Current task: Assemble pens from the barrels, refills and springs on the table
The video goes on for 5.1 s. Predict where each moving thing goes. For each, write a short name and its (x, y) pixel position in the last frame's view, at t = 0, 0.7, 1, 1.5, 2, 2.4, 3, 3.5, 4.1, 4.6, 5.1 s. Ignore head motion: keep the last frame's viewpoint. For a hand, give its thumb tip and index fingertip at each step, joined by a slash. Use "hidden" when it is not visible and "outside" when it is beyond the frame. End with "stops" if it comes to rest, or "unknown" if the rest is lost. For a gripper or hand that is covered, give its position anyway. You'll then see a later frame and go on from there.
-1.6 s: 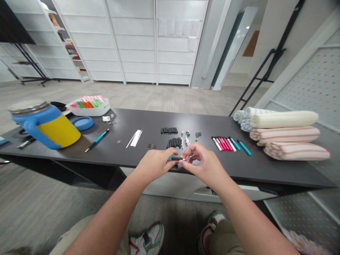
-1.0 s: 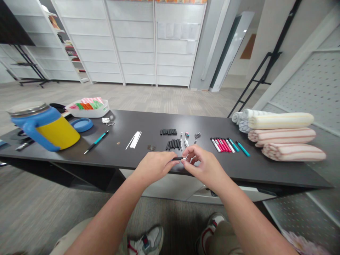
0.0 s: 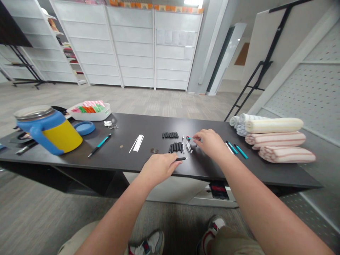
teal pen with black grip: (178, 159) (178, 160) (174, 155) (162, 143) (166, 145) stops
small dark pen end cap: hidden (197, 137) (200, 142) (179, 154) (183, 150) (181, 152) (180, 152) stops
left hand: (180, 163)/(175, 164) (180, 163)/(175, 164) (178, 157)/(177, 159) (161, 140)/(166, 140) (165, 141)/(169, 143) stops
right hand: (195, 140)/(194, 139) (193, 138)/(194, 139) (200, 144)/(202, 145) (179, 156)/(181, 156) (184, 152)/(183, 152) (183, 153)/(181, 155) (181, 156)/(179, 162) (180, 156)/(181, 160) (180, 156)/(180, 160) (181, 157)/(179, 162) (181, 156)/(179, 163)

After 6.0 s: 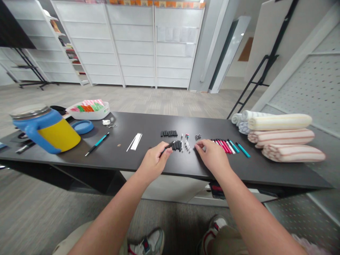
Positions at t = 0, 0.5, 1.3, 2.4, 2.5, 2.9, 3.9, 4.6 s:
teal pen with black grip: (167, 147) (174, 150) (175, 152) (175, 153) (175, 153) (174, 154) (168, 144) (148, 131)
small metal pen tip: (195, 146) (187, 151) (183, 152) hidden hidden hidden hidden hidden
small dark pen end cap: hidden hidden hidden hidden hidden hidden (157, 131) (154, 120)
left hand: (171, 149)/(172, 154) (172, 153)/(173, 148) (174, 155)/(174, 152) (173, 155)/(175, 153) (174, 155)/(175, 152) (174, 156)/(174, 154) (175, 146)/(175, 150) (146, 138)/(149, 139)
right hand: (197, 146)/(197, 147) (189, 153)/(188, 151) (185, 155)/(183, 154) (186, 153)/(188, 164) (186, 153)/(187, 163) (186, 153)/(186, 163) (180, 161)/(178, 162) (177, 159)/(177, 157)

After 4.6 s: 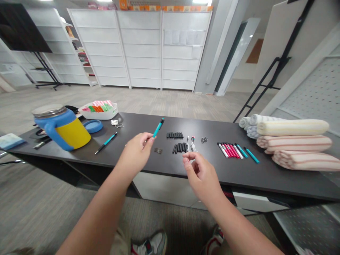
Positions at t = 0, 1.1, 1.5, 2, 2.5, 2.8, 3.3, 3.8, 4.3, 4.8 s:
teal pen with black grip: (156, 132) (113, 140) (114, 139) (113, 139) (111, 141) stops
left hand: (154, 139)/(156, 140) (108, 142)/(107, 145) (108, 143)/(106, 146) (111, 142)/(108, 143) (126, 140)/(125, 140) (136, 143)/(135, 146) (139, 144)/(136, 148) (138, 144)/(136, 148) (138, 146)/(136, 149) (136, 147)/(136, 150)
right hand: (184, 161)/(183, 159) (192, 156)/(192, 158) (192, 157)/(191, 159) (192, 156)/(191, 159) (191, 157)/(190, 160) (203, 150)/(202, 152) (226, 152)/(229, 155) (223, 153)/(226, 156) (223, 154)/(226, 160) (222, 150)/(224, 154)

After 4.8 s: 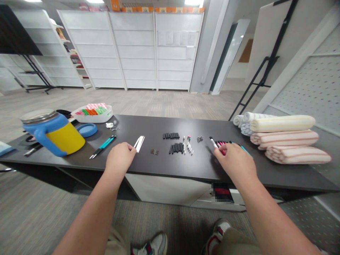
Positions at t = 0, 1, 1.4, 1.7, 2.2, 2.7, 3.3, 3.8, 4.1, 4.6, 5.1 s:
white pen barrel: (214, 143) (210, 143) (210, 143) (209, 143) (210, 143) (208, 138) (176, 160) (178, 163) (177, 157) (176, 150) (162, 142)
thin white refill: hidden hidden (137, 144) (137, 143) (138, 142) (141, 136) (175, 152) (179, 180) (178, 168) (212, 149) (201, 146)
left hand: (133, 149)/(132, 153) (133, 150)/(133, 153) (133, 150)/(133, 153) (132, 150)/(132, 152) (133, 148)/(134, 147) (138, 141)/(138, 138) (168, 155)/(172, 154) (173, 170)/(176, 175) (173, 165)/(175, 167) (173, 157)/(178, 157) (163, 146)/(165, 142)
right hand: (217, 149)/(220, 152) (213, 149)/(216, 152) (213, 149)/(216, 152) (213, 149)/(216, 152) (213, 149)/(216, 152) (211, 147)/(214, 149) (183, 165)/(183, 164) (181, 167)/(182, 167) (182, 170)/(179, 161) (205, 150)/(200, 150) (194, 152)/(197, 151)

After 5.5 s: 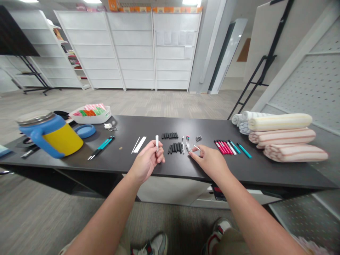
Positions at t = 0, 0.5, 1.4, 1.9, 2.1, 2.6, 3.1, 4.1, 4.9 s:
white pen barrel: (157, 145) (158, 144) (160, 146) (160, 144) (165, 152) (169, 154) (168, 150) (171, 157) (170, 150)
thin white refill: (197, 147) (193, 148) (190, 149) (187, 155) (185, 158) (183, 162) (184, 160) (180, 162) (191, 149)
small white clicker piece: hidden (188, 151) (186, 152) (183, 154) (179, 157) (178, 158) (177, 154) (175, 157) hidden
left hand: (160, 148)/(161, 146) (160, 149)/(162, 147) (161, 149)/(164, 147) (163, 147)/(164, 148) (174, 155)/(172, 158) (177, 155)/(176, 163) (168, 152)/(169, 152) (169, 159)/(171, 157) (172, 152)/(176, 157)
right hand: (191, 153)/(194, 153) (189, 149)/(189, 150) (187, 151)/(187, 151) (184, 157)/(184, 156) (180, 160)/(179, 159) (179, 160)/(178, 158) (180, 157)/(179, 156) (177, 160)/(177, 159) (186, 149)/(186, 150)

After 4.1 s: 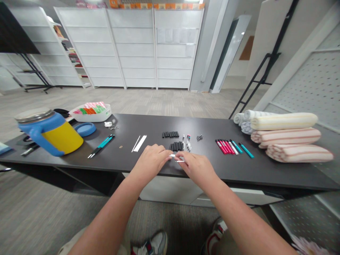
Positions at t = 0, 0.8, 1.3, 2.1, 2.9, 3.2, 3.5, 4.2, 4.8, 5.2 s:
white pen barrel: (172, 156) (170, 149) (155, 145) (161, 143) (170, 153) (171, 154) stops
thin white refill: (181, 161) (192, 149) (199, 144) hidden (185, 154) (184, 156) (185, 160) (185, 158) (185, 157) (189, 158)
left hand: (169, 158)/(171, 156) (173, 151)/(177, 156) (154, 139)/(162, 141) (164, 144)/(167, 146) (172, 155)/(177, 154) (174, 156)/(179, 155) stops
right hand: (177, 159)/(177, 159) (187, 148)/(187, 149) (193, 143)/(192, 148) unknown

